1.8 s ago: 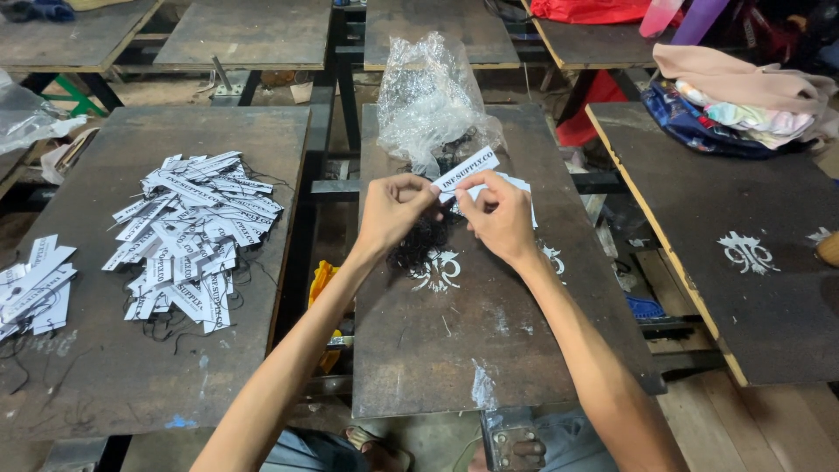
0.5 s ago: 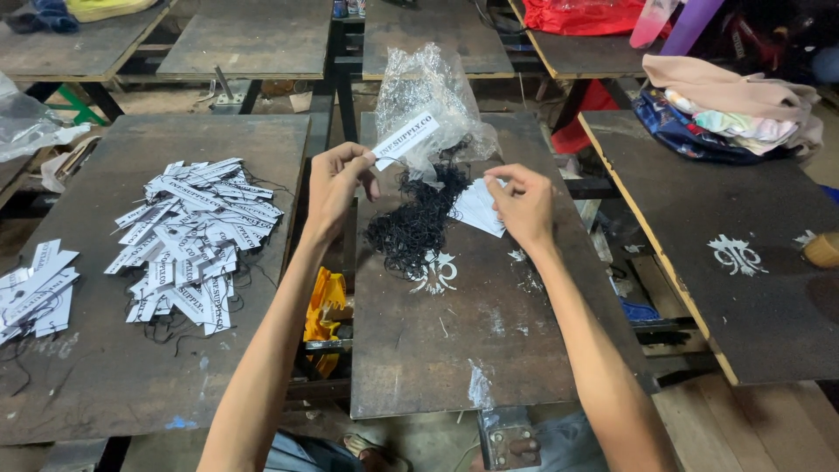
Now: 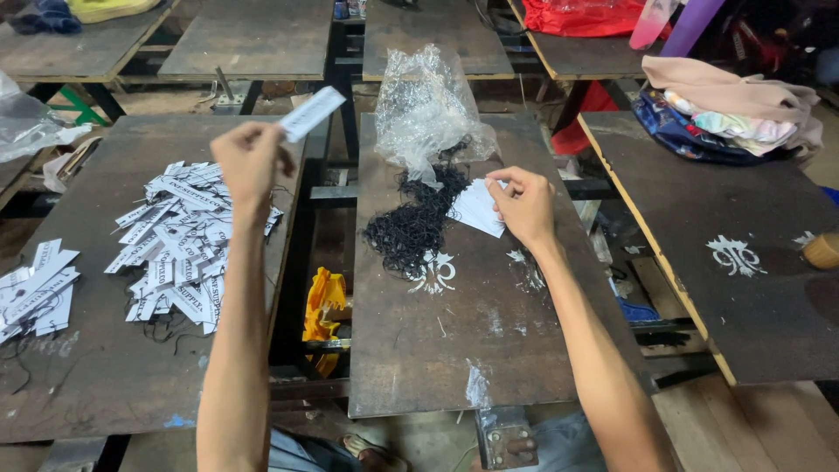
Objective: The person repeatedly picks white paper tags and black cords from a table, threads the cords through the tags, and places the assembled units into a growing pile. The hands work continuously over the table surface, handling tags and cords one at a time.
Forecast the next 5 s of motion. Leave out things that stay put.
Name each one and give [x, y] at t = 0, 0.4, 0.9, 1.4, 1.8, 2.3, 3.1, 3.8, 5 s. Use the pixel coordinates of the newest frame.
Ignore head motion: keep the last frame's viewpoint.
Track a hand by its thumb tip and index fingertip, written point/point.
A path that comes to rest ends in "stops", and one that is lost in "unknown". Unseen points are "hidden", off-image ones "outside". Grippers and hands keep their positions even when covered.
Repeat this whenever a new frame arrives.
white printed paper tag: [311, 114] [195, 148] hidden hidden hidden hidden hidden hidden hidden
left hand: [284, 130]/[292, 132] [164, 161]/[172, 165] [151, 197]/[135, 196] [251, 158]/[249, 157] [342, 171]/[341, 167] [426, 214]/[427, 207] [439, 218]/[440, 189] [417, 185]/[422, 179] [442, 209]/[445, 190]
right hand: [490, 185]/[487, 178] [496, 177]/[494, 176] [493, 182]/[491, 179] [458, 227]/[453, 221] [443, 231]/[443, 228] [441, 225]/[445, 228] [469, 172]/[466, 168] [465, 189]/[459, 180] [485, 142]/[485, 135]

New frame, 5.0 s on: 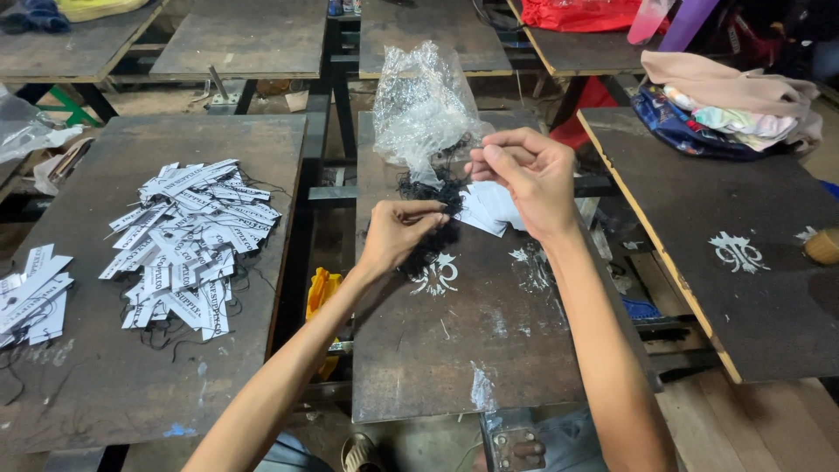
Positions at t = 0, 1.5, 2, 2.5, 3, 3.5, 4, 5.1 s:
thin black cord: [458, 193] [451, 228] [454, 226] [452, 217] [449, 224] [449, 225] [458, 223] [439, 219]
left hand: [440, 216]/[443, 196] [454, 234]/[457, 217] [451, 234]/[456, 228] [449, 222]/[451, 196] [440, 215]/[448, 207] [441, 214]/[449, 201] [456, 235]/[460, 207] [439, 220]/[443, 211]
right hand: [485, 148]/[484, 141] [458, 227]/[459, 210] [462, 219]/[465, 203] [453, 217]/[449, 203] [458, 235]/[455, 222] [457, 238]/[452, 214] [461, 224]/[461, 194] [514, 206]/[515, 201]

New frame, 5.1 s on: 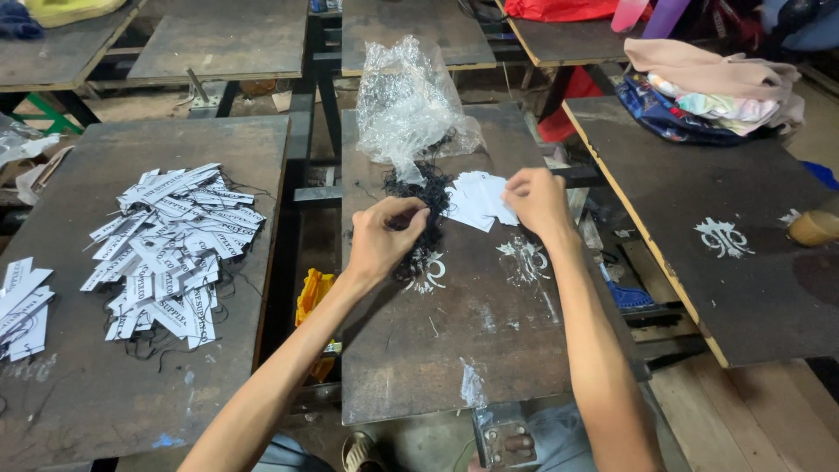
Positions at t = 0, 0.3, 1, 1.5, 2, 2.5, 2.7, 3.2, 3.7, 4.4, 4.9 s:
white printed paper tag: [501, 201] [497, 198] [471, 184] [443, 183] [439, 184] [441, 183] [440, 188] [446, 188] [421, 172] [399, 160] [412, 187]
thin black cord: [426, 212] [428, 211] [422, 210] [424, 211] [427, 210] [427, 209] [427, 209] [428, 212] [397, 196] [375, 185] [374, 198]
left hand: [426, 213]/[429, 204] [426, 211]/[429, 203] [420, 211]/[422, 204] [421, 206]/[425, 200] [426, 210]/[431, 204] [426, 208]/[434, 203] [424, 206]/[430, 204] [426, 210]/[430, 206] [398, 195]/[405, 198] [376, 182]/[381, 190] [378, 191]/[382, 204]
right hand: [502, 197]/[503, 191] [498, 214]/[501, 204] [478, 197]/[482, 180] [440, 197]/[442, 185] [438, 198]/[440, 187] [434, 200]/[438, 190] [436, 207]/[433, 200] [433, 214]/[430, 210] [482, 175]/[478, 171] [513, 161]/[510, 157] [489, 175]/[486, 172]

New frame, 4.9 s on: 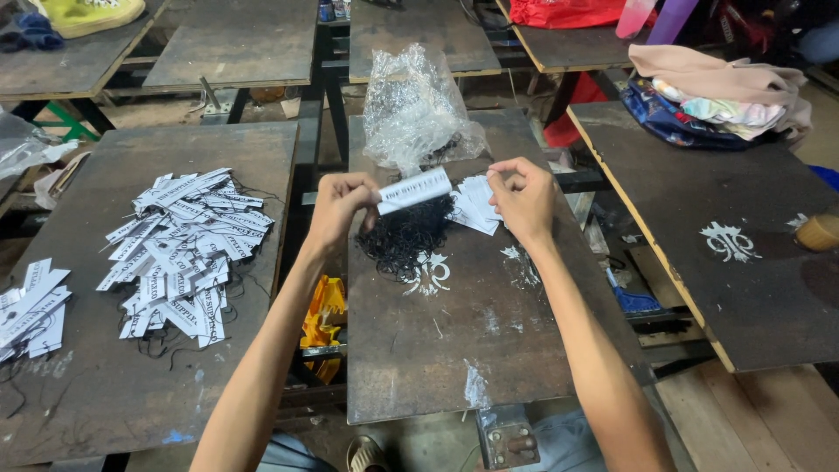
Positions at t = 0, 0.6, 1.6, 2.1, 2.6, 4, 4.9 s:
white printed paper tag: [414, 190] [424, 185] [207, 135] hidden hidden hidden hidden
left hand: [381, 194]/[385, 206] [395, 202]/[399, 207] [207, 158]/[206, 160] [161, 187]/[151, 206] [263, 159]/[267, 173] [413, 210]/[407, 182] [384, 223]/[389, 217]
right hand: [490, 178]/[487, 176] [487, 177]/[483, 175] [474, 192]/[468, 185] [485, 184]/[482, 182] [464, 200]/[463, 195] [442, 167]/[439, 171] [478, 129]/[471, 131]

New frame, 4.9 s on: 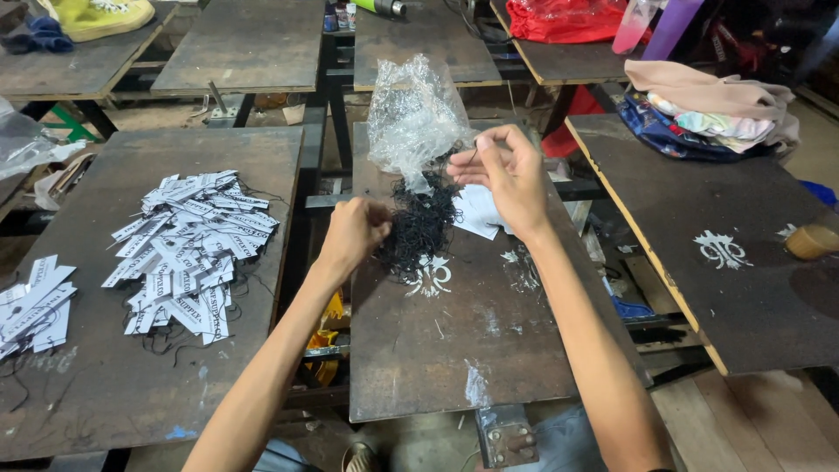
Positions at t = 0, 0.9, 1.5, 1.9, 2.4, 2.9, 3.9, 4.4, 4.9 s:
white printed paper tag: hidden hidden [507, 213] [507, 213] [497, 214] [469, 195] [435, 229] stops
thin black cord: [426, 184] [405, 198] [393, 227] [399, 205] [396, 206] [402, 210] [410, 219] stops
left hand: [389, 228]/[395, 223] [388, 186]/[391, 177] [380, 184]/[382, 177] [397, 202]/[397, 194] [394, 204]/[393, 197] [403, 210]/[401, 200] [414, 222]/[416, 211] stops
right hand: [485, 138]/[478, 139] [413, 208]/[409, 220] [409, 284]/[406, 289] [500, 204]/[499, 195] [500, 230]/[503, 211] [474, 207]/[476, 199] [433, 228]/[432, 213] stops

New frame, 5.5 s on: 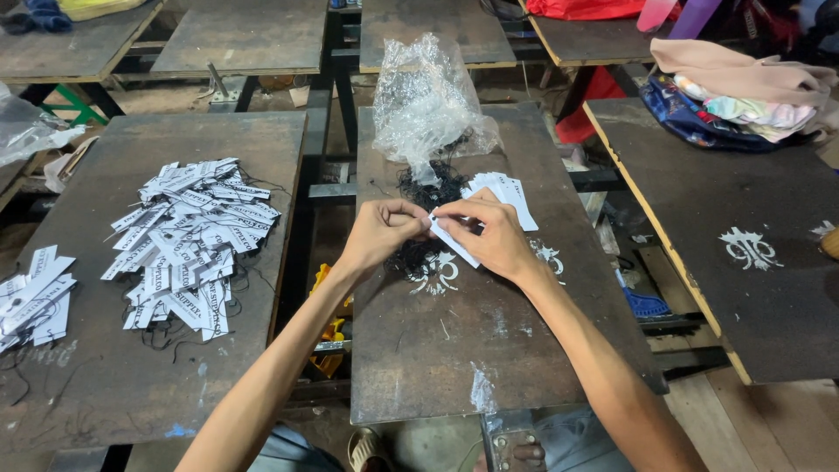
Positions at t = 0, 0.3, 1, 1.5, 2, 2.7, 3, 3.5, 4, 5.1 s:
white printed paper tag: [454, 240] [454, 242] [434, 211] [413, 188] [403, 169] [363, 163] [308, 167] [220, 174] stops
thin black cord: [431, 218] [432, 221] [402, 195] [376, 179] [369, 172] [328, 155] hidden hidden hidden hidden
left hand: [429, 224]/[432, 215] [428, 226]/[434, 222] [403, 197]/[408, 192] [380, 176]/[382, 178] [370, 171]/[372, 170] [330, 152]/[331, 151] [191, 148]/[192, 143] [158, 149]/[151, 146] [335, 156]/[328, 151] [404, 200]/[404, 191]
right hand: [442, 218]/[436, 214] [442, 222]/[438, 221] [501, 169]/[500, 168] [513, 168]/[510, 168] [454, 215]/[451, 211] [479, 192]/[475, 185] [493, 178]/[491, 175] [480, 193]/[477, 194] [464, 249]/[467, 249] [449, 221]/[459, 224]

